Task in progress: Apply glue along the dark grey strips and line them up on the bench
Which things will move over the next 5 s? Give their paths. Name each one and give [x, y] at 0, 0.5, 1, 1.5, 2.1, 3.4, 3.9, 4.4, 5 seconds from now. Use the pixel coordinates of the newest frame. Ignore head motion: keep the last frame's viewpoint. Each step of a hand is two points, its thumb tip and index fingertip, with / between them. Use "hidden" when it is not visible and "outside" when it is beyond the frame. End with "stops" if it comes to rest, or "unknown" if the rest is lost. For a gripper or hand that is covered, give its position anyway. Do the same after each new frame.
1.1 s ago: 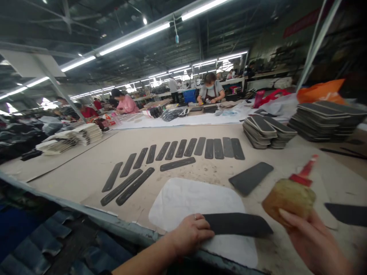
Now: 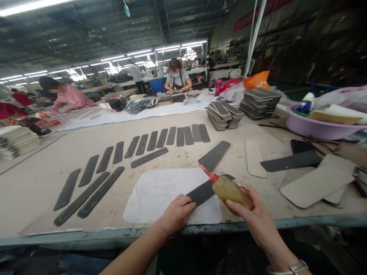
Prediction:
glue bottle with red nozzle: [231, 192] [223, 210] [215, 215] [218, 213] [250, 204] [276, 219] [214, 216] [231, 220] [258, 207]
dark grey strip: [205, 191] [212, 190] stops
right hand: [231, 200]/[238, 187] [229, 219]/[231, 206] [226, 224]/[216, 211] [230, 224]/[219, 209] [257, 212]/[254, 199] [265, 228]/[281, 215] [219, 222]/[218, 210] [234, 226]/[235, 214] [258, 212]/[263, 201]

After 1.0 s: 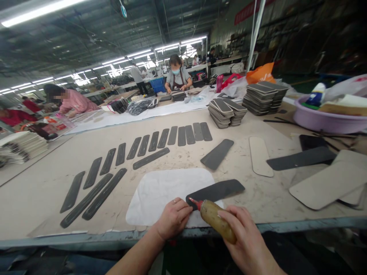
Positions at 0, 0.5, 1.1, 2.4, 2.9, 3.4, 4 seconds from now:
glue bottle with red nozzle: [217, 218] [220, 216] [255, 206] [284, 226] [216, 220] [235, 224] [264, 210]
right hand: [229, 228]/[218, 214] [234, 227]/[222, 212] [262, 215]/[259, 201] [272, 234]/[289, 220] [222, 226]/[221, 213] [238, 231]/[238, 217] [264, 214]/[269, 203]

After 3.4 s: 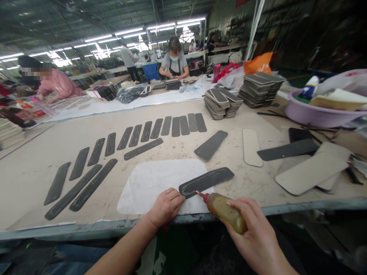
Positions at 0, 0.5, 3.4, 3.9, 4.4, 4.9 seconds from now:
glue bottle with red nozzle: [226, 211] [253, 197] hidden [271, 203] [280, 200] [283, 198]
dark grey strip: [206, 181] [208, 181] [51, 241] [97, 227] [151, 198] [151, 198]
left hand: [182, 202]/[186, 200] [182, 200]/[187, 200] [75, 226]/[80, 227] [77, 224]/[84, 221] unknown
right hand: [229, 216]/[229, 204] [253, 201]/[259, 191] unknown

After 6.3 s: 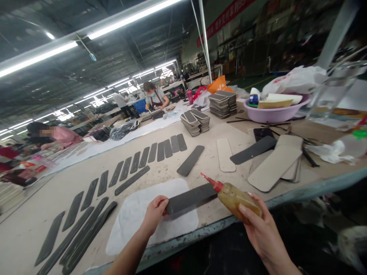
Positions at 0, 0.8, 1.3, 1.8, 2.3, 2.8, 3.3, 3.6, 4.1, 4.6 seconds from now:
glue bottle with red nozzle: [237, 202] [187, 224] [188, 220] [221, 197] [227, 203] [191, 224] [180, 226] [186, 231] [220, 204] [195, 217]
dark grey strip: [192, 199] [186, 199] stops
left hand: [169, 200]/[168, 204] [164, 226]/[169, 222] stops
right hand: [243, 206]/[249, 195] [193, 228]/[189, 217] [194, 224]/[190, 214] [222, 201]/[225, 192] [227, 207]/[233, 197] [193, 227]/[197, 215] [183, 229]/[181, 218] [191, 234]/[189, 223] [220, 208]/[224, 198] [199, 222]/[198, 211]

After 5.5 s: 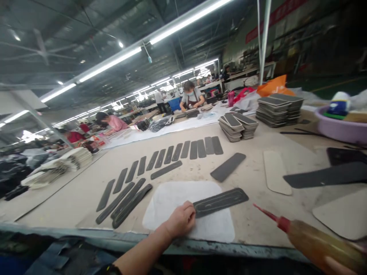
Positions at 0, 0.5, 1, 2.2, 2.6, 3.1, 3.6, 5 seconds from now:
glue bottle with red nozzle: hidden hidden outside outside [319, 265] [242, 235] [223, 233] [222, 236]
dark grey strip: [220, 202] [172, 176] stops
dark grey strip: [228, 167] [228, 167] [228, 167] [226, 175] [227, 213] [227, 211] stops
left hand: [191, 214]/[195, 216] [160, 186]/[161, 185] [156, 183]/[158, 185] [218, 178]/[217, 184] [202, 204]/[202, 210] [195, 222]/[200, 219] [196, 223]/[201, 222] [196, 223]/[200, 224]

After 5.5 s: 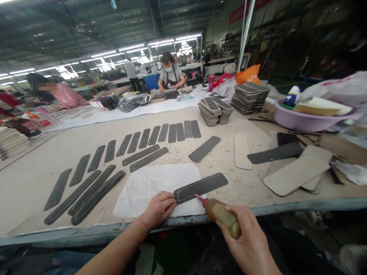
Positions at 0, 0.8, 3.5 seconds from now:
glue bottle with red nozzle: [222, 216] [222, 206] hidden
dark grey strip: [201, 187] [200, 188] [163, 160]
left hand: [174, 204]/[177, 203] [174, 203]/[178, 202] [157, 165]/[156, 165]
right hand: [222, 219]/[226, 210] [225, 210]/[226, 201] unknown

